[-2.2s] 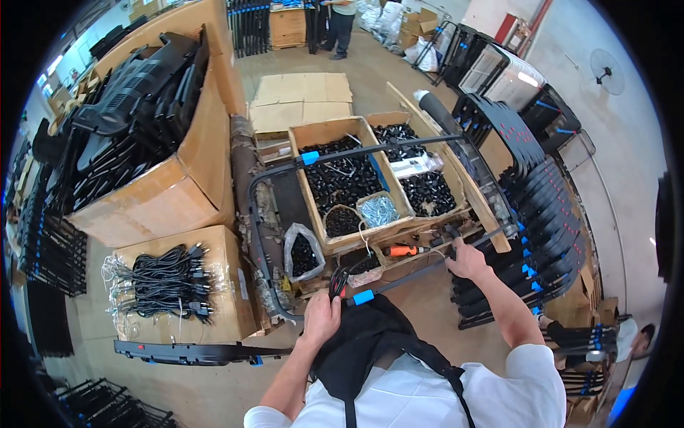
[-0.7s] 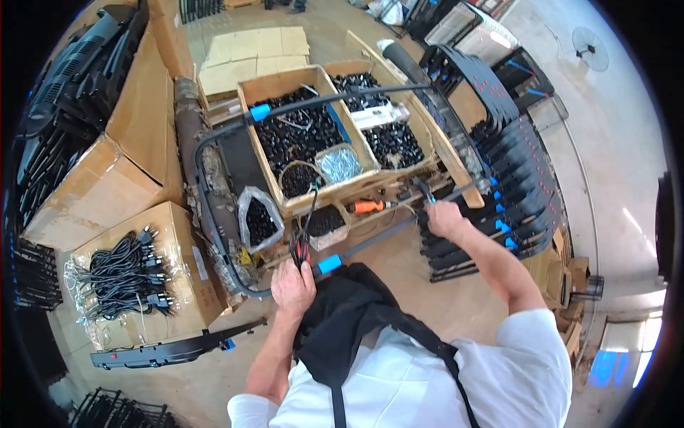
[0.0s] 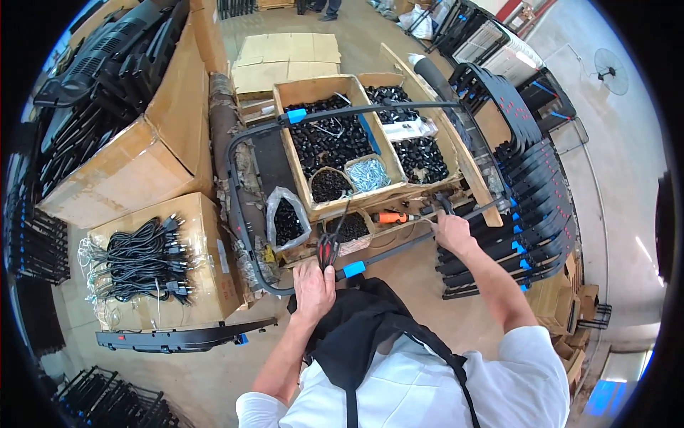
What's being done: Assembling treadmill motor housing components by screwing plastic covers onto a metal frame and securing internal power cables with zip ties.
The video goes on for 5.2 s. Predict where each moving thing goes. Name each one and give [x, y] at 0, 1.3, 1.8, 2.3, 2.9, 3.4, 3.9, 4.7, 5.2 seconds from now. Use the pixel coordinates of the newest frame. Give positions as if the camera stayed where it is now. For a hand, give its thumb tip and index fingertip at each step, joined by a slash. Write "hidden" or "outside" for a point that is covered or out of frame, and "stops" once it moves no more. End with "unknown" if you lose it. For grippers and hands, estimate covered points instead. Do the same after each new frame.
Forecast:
black power cord: [327, 248] [384, 250] [429, 302] [378, 317] [320, 311] [319, 311] [313, 312] [312, 309] [309, 305]
left hand: [328, 265]/[323, 266] [368, 290]/[361, 297] [380, 306]/[359, 284] [336, 306]/[344, 294] [305, 295]/[313, 294] [309, 291]/[316, 294] [302, 294]/[309, 296] [314, 320]/[321, 319] [312, 318]/[320, 317]
right hand: [432, 224]/[442, 221] [414, 95]/[397, 107] [430, 293]/[416, 311] [384, 314]/[386, 326] [327, 318]/[327, 315] [326, 317]/[325, 316] [319, 318]/[319, 319] [322, 307]/[329, 304] [297, 270]/[304, 277]

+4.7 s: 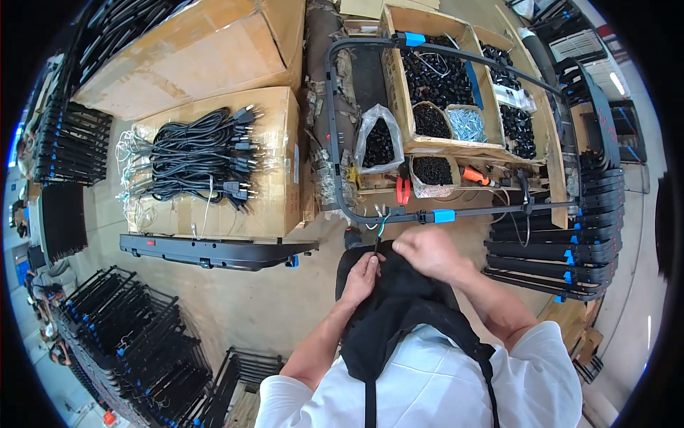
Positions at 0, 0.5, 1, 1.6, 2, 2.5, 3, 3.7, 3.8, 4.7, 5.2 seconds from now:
black power cord: [376, 246] [378, 241] [378, 232] [371, 203] [366, 199] [371, 196] [377, 192] [378, 194] [377, 186] [381, 201] [380, 217]
small black cord clip: hidden hidden hidden hidden hidden hidden hidden [383, 184] [377, 232] [399, 231] [381, 228]
left hand: [376, 258]/[381, 259] [375, 256]/[383, 257] [373, 256]/[378, 252] [373, 232]/[373, 232] [375, 229]/[377, 229] [382, 228]/[384, 227] [385, 225]/[388, 227] [386, 222]/[388, 224] [388, 225]/[387, 222] [381, 222]/[381, 222] [379, 226]/[382, 230]
right hand: [397, 248]/[403, 247] [380, 200]/[383, 209] [382, 168]/[384, 179] [377, 140]/[379, 153] [352, 163]/[356, 176] [387, 136]/[388, 136] [376, 148]/[384, 146] [387, 199]/[388, 196] [383, 241]/[385, 232] [400, 229]/[397, 230] [385, 231]/[381, 234]

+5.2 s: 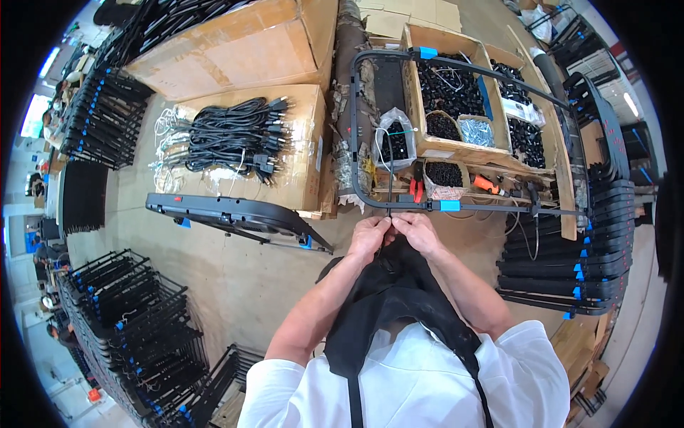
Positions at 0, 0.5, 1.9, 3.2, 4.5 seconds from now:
black power cord: [390, 209] [378, 220] [385, 219] [379, 206] [389, 174]
red-handled pliers: [417, 187] [417, 187] [417, 187] [408, 249] [397, 236]
small black cord clip: [390, 219] [377, 223] [382, 230] [385, 232] hidden
left hand: [389, 218]/[391, 223] [383, 228]/[381, 228] [376, 230]/[379, 232] [381, 225]/[384, 226] [394, 176]/[381, 180]
right hand: [394, 221]/[390, 225] [385, 224]/[382, 218] [401, 248]/[400, 239] [400, 266]/[405, 236] [383, 253]/[399, 225]

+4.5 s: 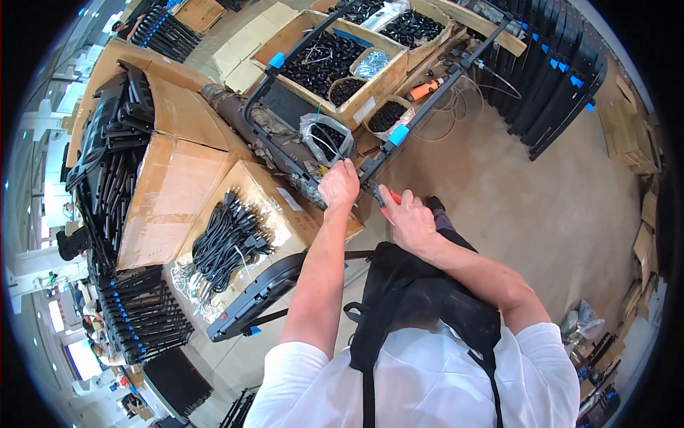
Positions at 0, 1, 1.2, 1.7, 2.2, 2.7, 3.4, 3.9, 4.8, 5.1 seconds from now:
black power cord: [344, 163] [376, 132] [348, 166] stops
red-handled pliers: [386, 198] [425, 152] [394, 172] [382, 165] [380, 151] stops
black vented plastic motor cover: [107, 118] [107, 118] [107, 118] [95, 122] [66, 133] [199, 77] [294, 137] [281, 135] stops
left hand: [348, 160]/[345, 172] [346, 151]/[341, 151] [279, 151]/[275, 149] [85, 180]/[94, 196] [44, 211]/[50, 206] [117, 80]/[131, 76] [246, 163]/[254, 158] [396, 121]/[396, 115] [393, 127]/[396, 135] [392, 117]/[398, 121]
right hand: [398, 219]/[384, 188] [406, 162]/[402, 159] [375, 159]/[370, 160] [377, 166]/[379, 169] [433, 166]/[434, 168] [314, 77]/[300, 53] [311, 143]/[320, 142] [455, 86]/[456, 95] [412, 106]/[416, 113] [425, 87]/[427, 92]

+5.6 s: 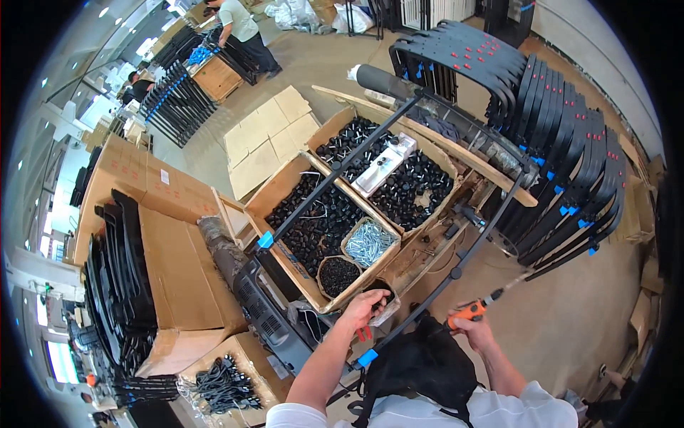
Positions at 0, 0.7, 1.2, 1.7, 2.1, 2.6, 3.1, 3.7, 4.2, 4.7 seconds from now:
black vented plastic motor cover: [267, 318] [267, 318] [267, 318] [275, 323] [281, 317] [281, 316] [279, 328] [284, 333] stops
orange pneumatic screwdriver: [468, 314] [365, 341] [292, 355] [245, 343] [245, 345] [242, 346] [242, 345] [321, 380] [365, 386] [346, 390]
handful of black screws: [377, 307] [348, 339] [312, 349] hidden hidden hidden hidden [354, 380] [380, 378] [377, 382]
left hand: [381, 292]/[389, 295] [328, 329]/[338, 326] [294, 344]/[299, 339] [286, 363]/[291, 355] [311, 373]/[308, 368] [316, 369]/[308, 365] [306, 375]/[311, 367] [333, 371]/[342, 367] [361, 367]/[371, 365] [361, 374]/[369, 366]
right hand: [457, 321]/[460, 306] [368, 339]/[354, 312] [309, 353]/[290, 332] [260, 345]/[246, 326] [259, 347]/[247, 332] [258, 348]/[248, 337] [259, 347]/[246, 334] [341, 376]/[321, 358] [382, 380]/[363, 366] [360, 382]/[344, 369]

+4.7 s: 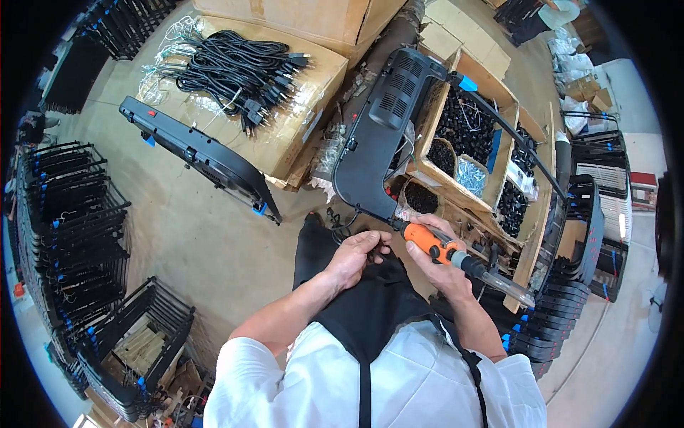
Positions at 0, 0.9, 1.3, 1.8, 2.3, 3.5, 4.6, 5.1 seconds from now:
orange pneumatic screwdriver: [431, 244] [428, 244] [420, 243] [395, 224] [390, 222] [380, 163] [482, 141] [504, 71]
handful of black screws: [374, 255] [365, 241] [367, 235] [363, 246] [354, 243] [351, 216] [405, 153] [455, 135]
left hand: [375, 233]/[388, 236] [367, 217]/[378, 224] [364, 209]/[377, 214] [363, 222]/[374, 229] [352, 219]/[363, 225] [353, 190]/[366, 199] [404, 127]/[416, 132] [454, 118]/[463, 125]
right hand: [412, 246]/[420, 221] [407, 252]/[412, 221] [399, 249]/[403, 219] [376, 230]/[378, 207] [373, 228]/[372, 205] [357, 172]/[361, 147] [460, 147]/[469, 117] [490, 69]/[493, 57]

